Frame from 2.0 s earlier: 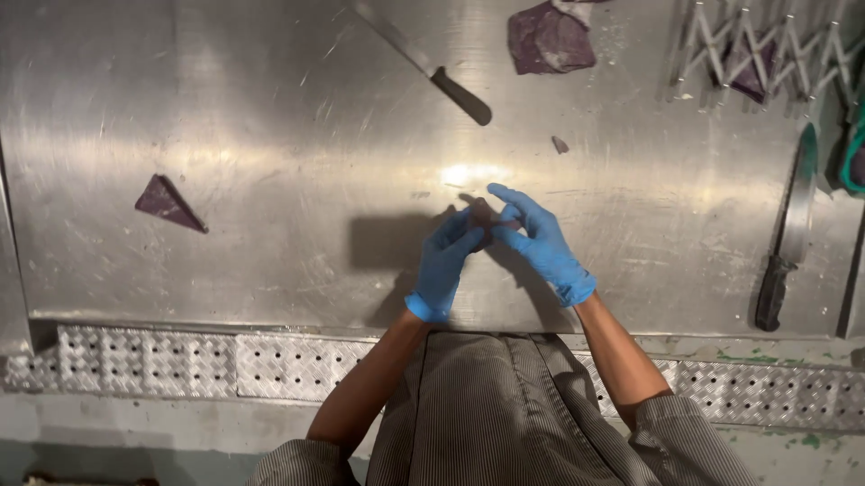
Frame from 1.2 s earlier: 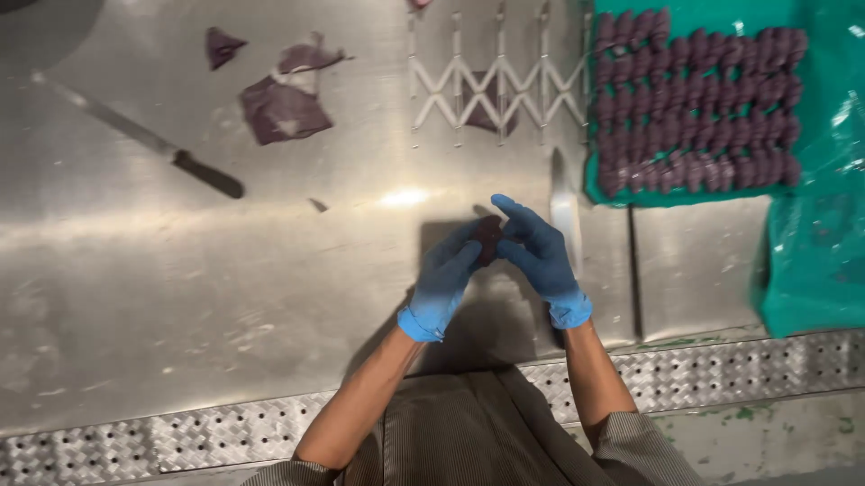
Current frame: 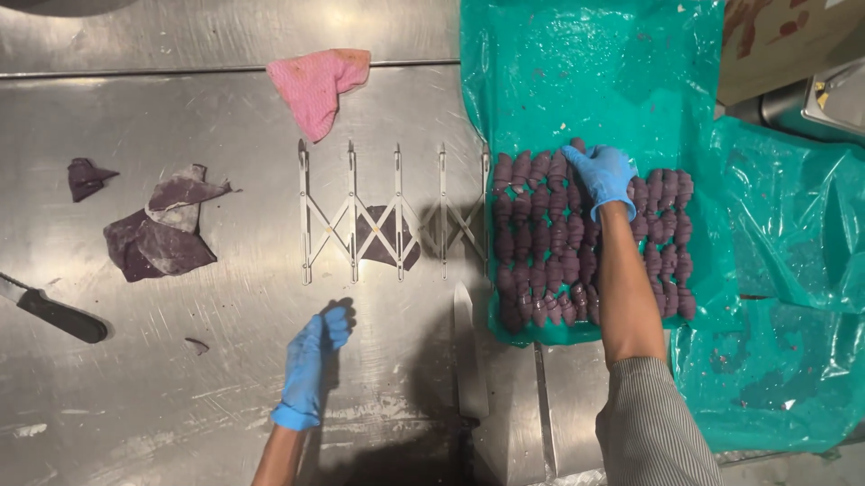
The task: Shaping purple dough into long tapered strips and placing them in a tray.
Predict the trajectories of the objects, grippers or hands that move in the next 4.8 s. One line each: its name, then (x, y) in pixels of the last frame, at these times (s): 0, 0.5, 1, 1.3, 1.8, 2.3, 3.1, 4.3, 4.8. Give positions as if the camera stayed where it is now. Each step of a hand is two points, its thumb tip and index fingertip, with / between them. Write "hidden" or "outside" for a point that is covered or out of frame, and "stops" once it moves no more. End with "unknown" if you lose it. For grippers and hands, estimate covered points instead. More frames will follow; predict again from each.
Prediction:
left hand: (317, 318)/(340, 308) (126, 437)/(149, 426) outside outside outside outside outside outside outside
right hand: (564, 151)/(586, 165) (604, 133)/(616, 151) (393, 345)/(387, 342) (246, 420)/(245, 409) outside outside outside (131, 449)/(125, 450) (98, 379)/(97, 389)

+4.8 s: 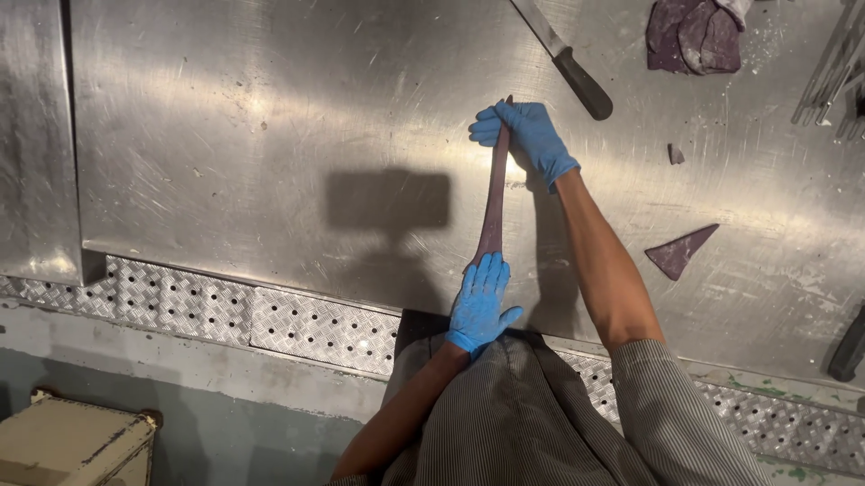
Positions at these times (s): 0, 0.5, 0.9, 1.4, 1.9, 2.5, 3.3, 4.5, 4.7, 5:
purple dough piece: (495, 203) (490, 224) (492, 233) (489, 234) (485, 244) (490, 245) (490, 241) (492, 217) (508, 231) (631, 276)
left hand: (520, 309)/(502, 263) (514, 307)/(507, 260) (462, 271)/(471, 263) (477, 265)/(475, 252) (462, 284)/(468, 272) (484, 273)/(471, 261) (485, 267)/(478, 259) (483, 217)/(487, 205) (499, 243)/(509, 220) (604, 273)/(615, 250)
right hand: (498, 102)/(481, 116) (504, 138)/(504, 123) (516, 276)/(508, 259) (496, 271)/(499, 261) (497, 289)/(496, 274) (492, 276)/(501, 265) (491, 270)/(492, 254) (494, 232)/(509, 190) (517, 239)/(523, 198) (623, 280)/(648, 239)

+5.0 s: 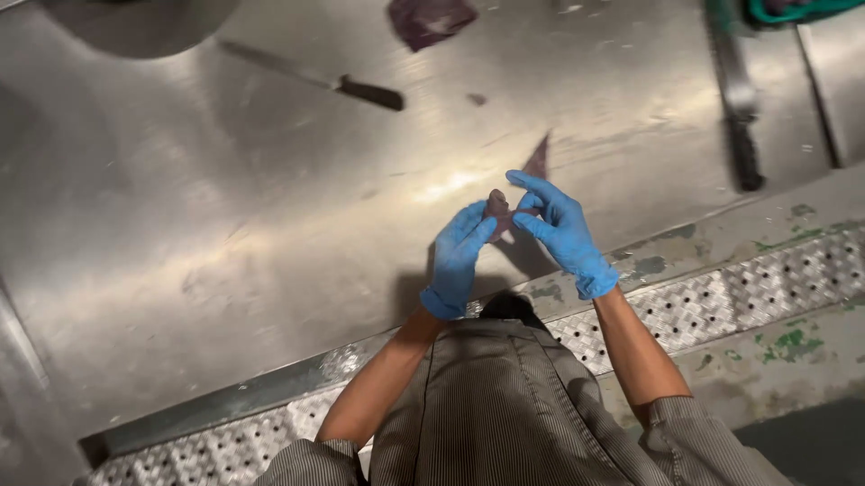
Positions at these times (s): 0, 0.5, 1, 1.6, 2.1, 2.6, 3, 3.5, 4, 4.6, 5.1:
purple dough piece: (497, 215) (736, 165) (806, 59) outside outside outside hidden hidden hidden hidden hidden
purple dough piece: (537, 159) (537, 159) (537, 159) (537, 159) (504, 188) (509, 186) (540, 195) (513, 200) (507, 176) (498, 169) (514, 193)
left hand: (490, 224)/(491, 201) (706, 183)/(711, 166) (760, 87)/(770, 70) (686, 29)/(664, 12) (497, 213)/(476, 198) (505, 208)/(496, 205) (550, 211)/(524, 195) (554, 253)/(522, 229) (562, 240)/(527, 208) (559, 241)/(526, 210) (502, 242)/(499, 219)
right hand: (512, 221)/(509, 177) (729, 181)/(734, 130) (781, 89)/(794, 41) outside outside outside (541, 191)/(531, 201) (507, 194)/(497, 198) (490, 133)/(485, 140) (461, 76)/(459, 88) (539, 203)/(530, 185)

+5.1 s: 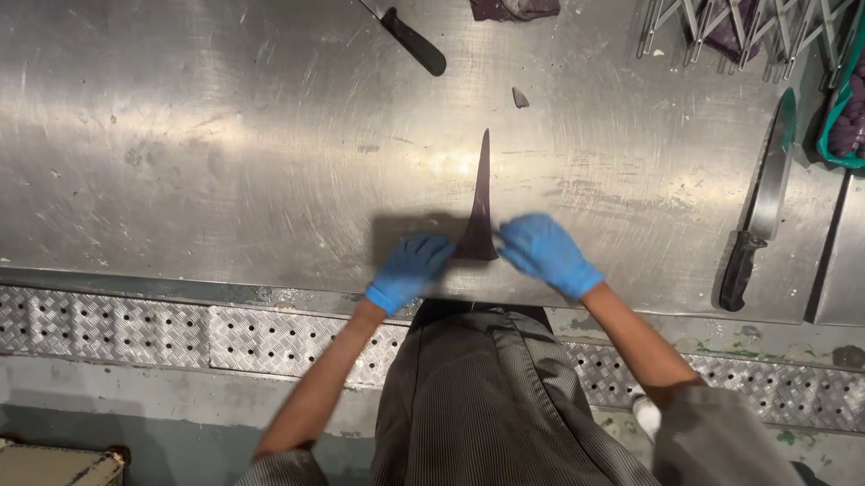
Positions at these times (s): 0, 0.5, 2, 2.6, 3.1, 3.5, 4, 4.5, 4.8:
purple dough piece: (478, 219) (473, 224) (477, 223) (478, 222) (478, 217) (480, 213) (485, 229) (571, 249) (682, 277)
left hand: (445, 264)/(452, 240) (451, 259)/(453, 250) (468, 247)/(462, 233) (465, 254)/(471, 240) (468, 248)/(469, 227) (471, 243)/(474, 215) (476, 226)/(482, 216) (564, 261)/(573, 244) (673, 292)/(684, 269)
right hand: (500, 241)/(499, 218) (488, 264)/(483, 253) (475, 262)/(479, 254) (484, 251)/(483, 237) (480, 246)/(482, 229) (479, 241)/(483, 221) (489, 233)/(494, 187) (582, 257)/(594, 209) (690, 290)/(714, 241)

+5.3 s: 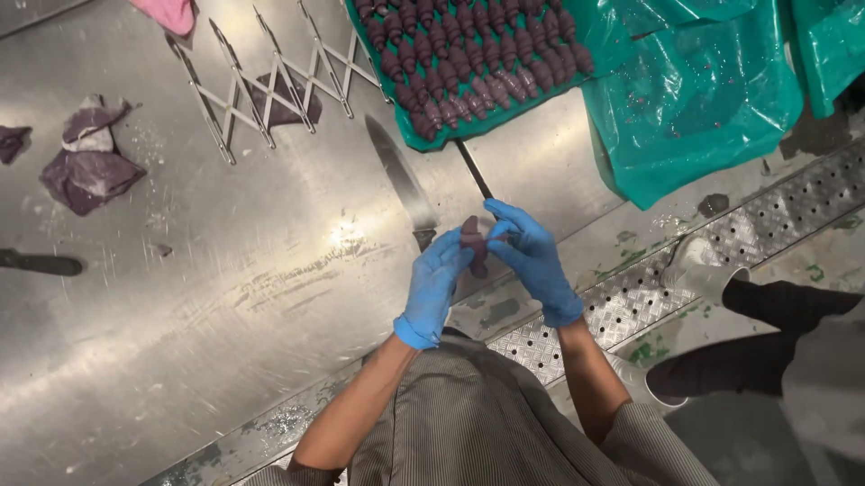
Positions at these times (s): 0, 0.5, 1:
purple dough piece: (474, 244) (523, 175) outside
left hand: (468, 255)/(469, 229) (513, 173)/(526, 154) (471, 125)/(457, 118)
right hand: (487, 248)/(486, 206) (534, 177)/(531, 150) (498, 9)/(502, 24)

